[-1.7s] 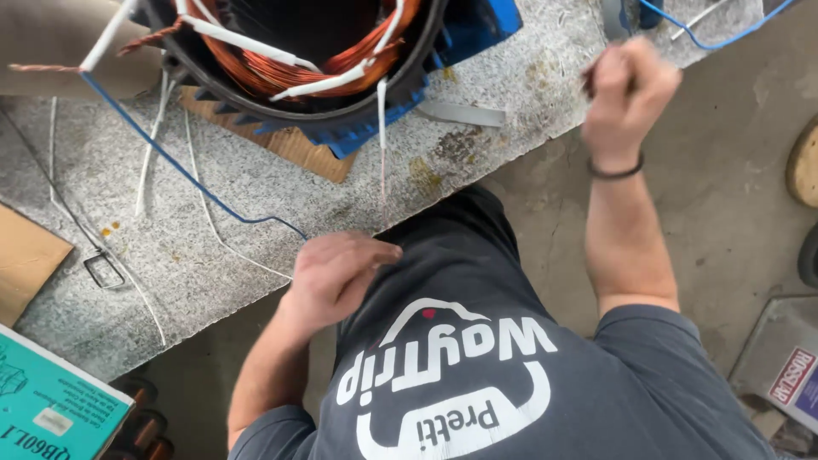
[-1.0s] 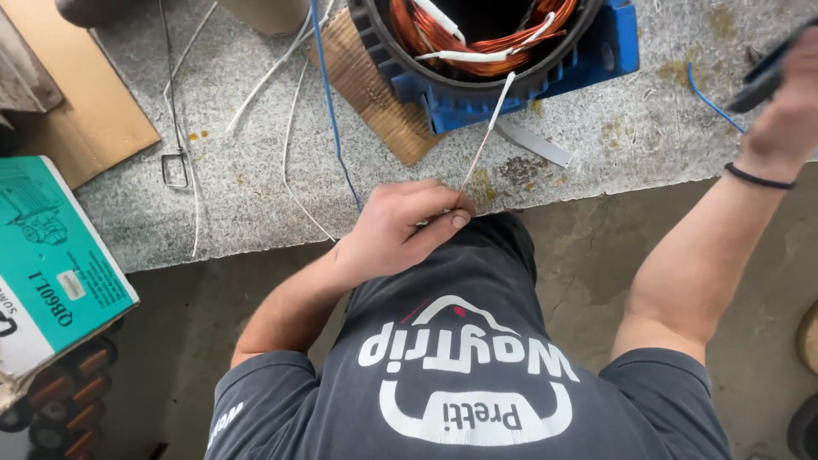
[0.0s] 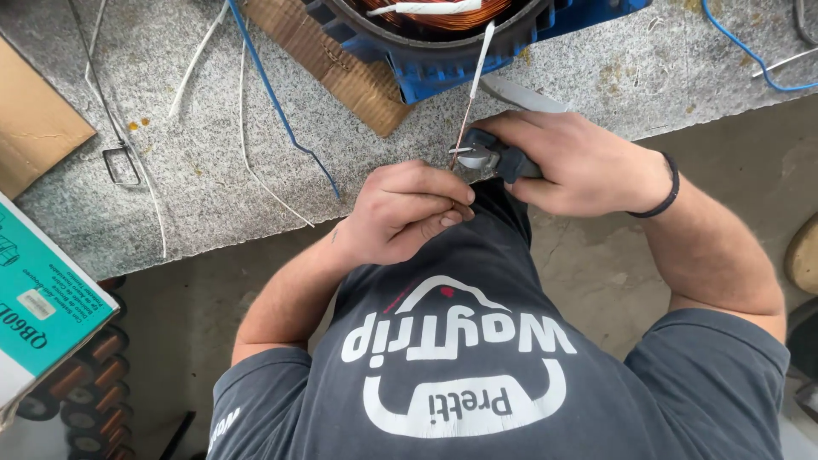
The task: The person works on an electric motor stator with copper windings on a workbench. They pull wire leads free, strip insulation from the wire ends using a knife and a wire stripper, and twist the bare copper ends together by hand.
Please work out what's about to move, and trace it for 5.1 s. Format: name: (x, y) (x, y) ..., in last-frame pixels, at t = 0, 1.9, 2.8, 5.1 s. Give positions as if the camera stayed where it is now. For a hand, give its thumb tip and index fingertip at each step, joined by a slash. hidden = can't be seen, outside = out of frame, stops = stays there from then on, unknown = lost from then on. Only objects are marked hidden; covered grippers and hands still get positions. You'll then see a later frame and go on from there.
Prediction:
blue-handled cutting pliers: (496, 157) (389, 170) (411, 149) (411, 149)
long blue insulated wire: (757, 61) (757, 61) (717, 70) (337, 295)
white-sleeved copper stator lead: (473, 93) (443, 106) stops
left hand: (459, 218)/(459, 214) outside (451, 283)/(469, 280) (230, 455)/(304, 415)
right hand: (519, 182)/(479, 129) (398, 175)/(391, 165) (669, 67)/(688, 67) unknown

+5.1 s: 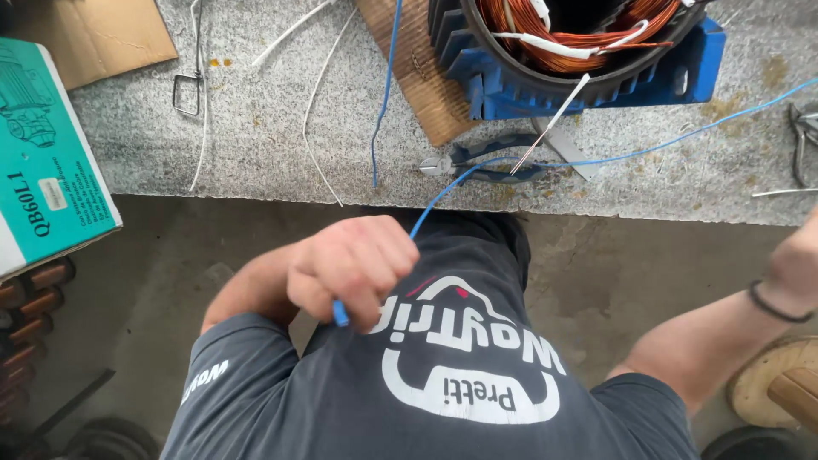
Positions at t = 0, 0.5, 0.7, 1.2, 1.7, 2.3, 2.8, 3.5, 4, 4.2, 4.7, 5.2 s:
blue-handled cutting pliers: (476, 160) (476, 160) (476, 160) (476, 160) (476, 160) (481, 172) (473, 172) (610, 284) (520, 290) (569, 308) (515, 281) (505, 282)
long blue insulated wire: (562, 165) (549, 243) (529, 226) (550, 197) (574, 166) (622, 155) (616, 159) (607, 212) (598, 235) (594, 233) (581, 228) (572, 224)
left hand: (310, 321)/(360, 328) (483, 277)/(487, 278) (482, 255)/(479, 262) (489, 243)/(472, 234) (480, 256)/(498, 225) (433, 211)/(462, 197) (377, 298)/(379, 321) (447, 245)/(460, 249) (488, 264)/(495, 270) (480, 251)/(483, 261) (492, 259)/(494, 276) (496, 269)/(492, 286)

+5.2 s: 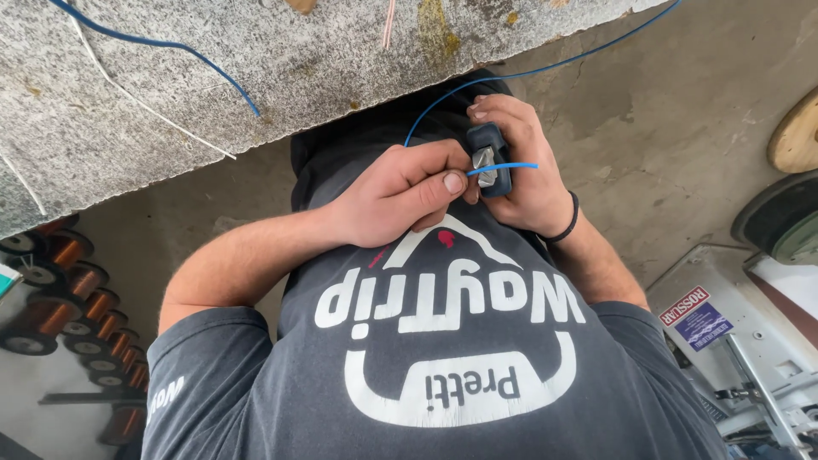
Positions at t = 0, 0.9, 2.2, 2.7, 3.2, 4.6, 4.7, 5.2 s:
blue-handled cutting pliers: (488, 160) (483, 160) (479, 37) (466, 37) (462, 76) (447, 104) (450, 102) (458, 60)
long blue insulated wire: (556, 65) (546, 67) (656, 35) (660, 32) (636, 48) outside outside outside
left hand: (458, 177)/(463, 198) (452, 180)/(458, 198) (393, 88)/(432, 87) (388, 93)/(419, 104) (409, 116)/(420, 140) (414, 147)/(409, 147) (421, 144)/(414, 142) (428, 107)/(425, 100)
right hand: (459, 175)/(480, 115) (456, 173)/(470, 120) (478, 76)/outside (480, 63)/outside (466, 99)/(442, 26) (432, 85)/(448, 35) (437, 92)/(450, 31) (456, 90)/outside

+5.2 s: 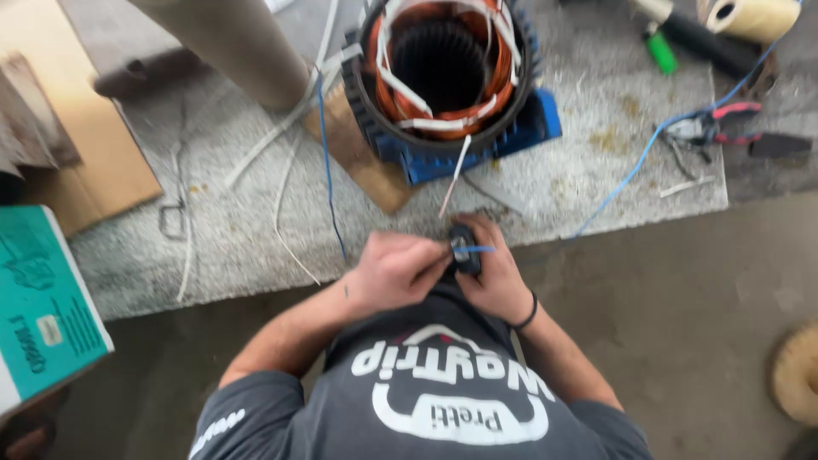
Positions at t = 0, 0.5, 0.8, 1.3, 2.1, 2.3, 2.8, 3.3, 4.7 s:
blue-handled cutting pliers: (464, 250) (463, 244) (467, 245) (467, 247) (475, 317) (477, 322) (539, 301) (594, 201) (579, 144)
long blue insulated wire: (607, 201) (553, 216) (547, 212) (540, 214) (528, 244) (532, 251) (535, 256) (528, 245) (485, 208)
white-sleeved copper stator lead: (455, 176) (455, 176) (455, 176) (455, 176) (455, 176) (455, 176) (455, 176) (455, 176) (485, 144)
left hand: (446, 262)/(445, 257) (446, 254)/(449, 240) (444, 254)/(446, 244) (447, 264)/(447, 262) (461, 336)/(460, 334) (460, 344)/(463, 343) (412, 327)/(414, 328) (394, 240)/(398, 226) (463, 141)/(480, 125)
right hand: (463, 268)/(461, 220) (457, 262)/(451, 217) (459, 251)/(459, 219) (446, 248)/(464, 217) (455, 332)/(466, 304) (457, 343)/(466, 310) (514, 319)/(532, 297) (586, 212)/(597, 186) (485, 156)/(502, 160)

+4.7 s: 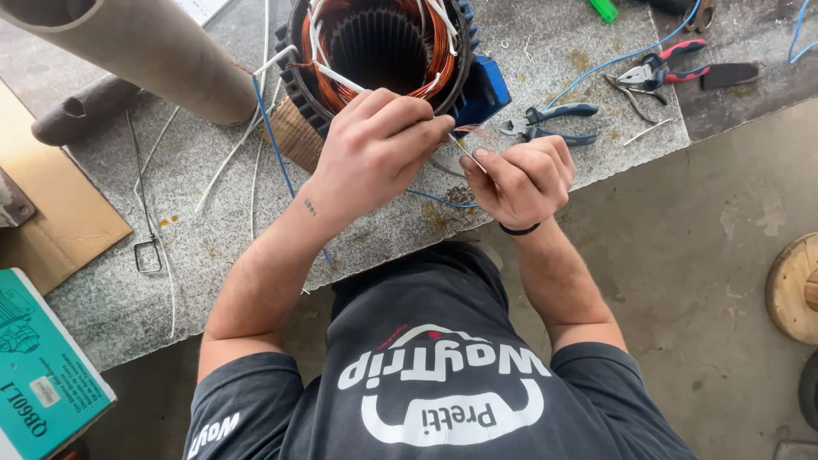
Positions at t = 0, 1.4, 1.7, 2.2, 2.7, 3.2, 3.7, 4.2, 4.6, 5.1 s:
long blue insulated wire: (470, 206) (477, 198) (479, 196) (482, 196) (482, 199) (483, 198) (485, 201) (515, 190) (473, 193) (543, 165)
left hand: (435, 143)/(448, 124) (445, 138)/(470, 118) (454, 134)/(468, 128) (459, 130)/(465, 134) (459, 132)/(459, 145) (460, 132)/(460, 142) (457, 136)/(461, 145) (465, 131)/(463, 143) (458, 136)/(463, 142) (456, 140)/(463, 147)
right hand: (461, 153)/(479, 154) (472, 139)/(483, 126) (467, 140)/(484, 130) (470, 144)/(485, 136) (476, 149)/(486, 147) (477, 148)/(488, 147) (478, 154)/(478, 159) (503, 166)/(519, 123) (466, 152)/(482, 141) (485, 155)/(474, 179)

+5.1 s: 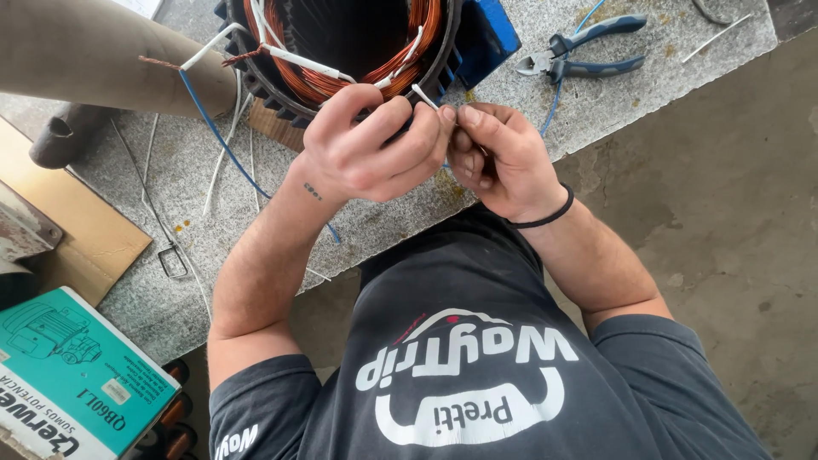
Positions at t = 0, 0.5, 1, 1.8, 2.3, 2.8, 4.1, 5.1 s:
long blue insulated wire: (548, 118) (466, 173) (554, 115) (461, 168) (563, 119) (474, 173) (554, 132) (546, 129)
white-sleeved copper stator lead: (440, 110) (432, 114) (442, 117) (429, 117) (428, 118) (428, 117) (427, 118) (416, 121)
left hand: (428, 111)/(439, 118) (417, 109)/(428, 122) (426, 120)/(440, 126) (428, 108)/(435, 126) (421, 109)/(430, 127) (424, 108)/(433, 123) (430, 104)/(432, 126) (419, 108)/(422, 131)
right hand: (478, 109)/(469, 141) (441, 117)/(465, 98) (483, 119)/(476, 150) (453, 131)/(456, 121) (482, 147)/(467, 127) (451, 128)/(460, 115) (467, 141)/(465, 149) (466, 136)/(458, 146)

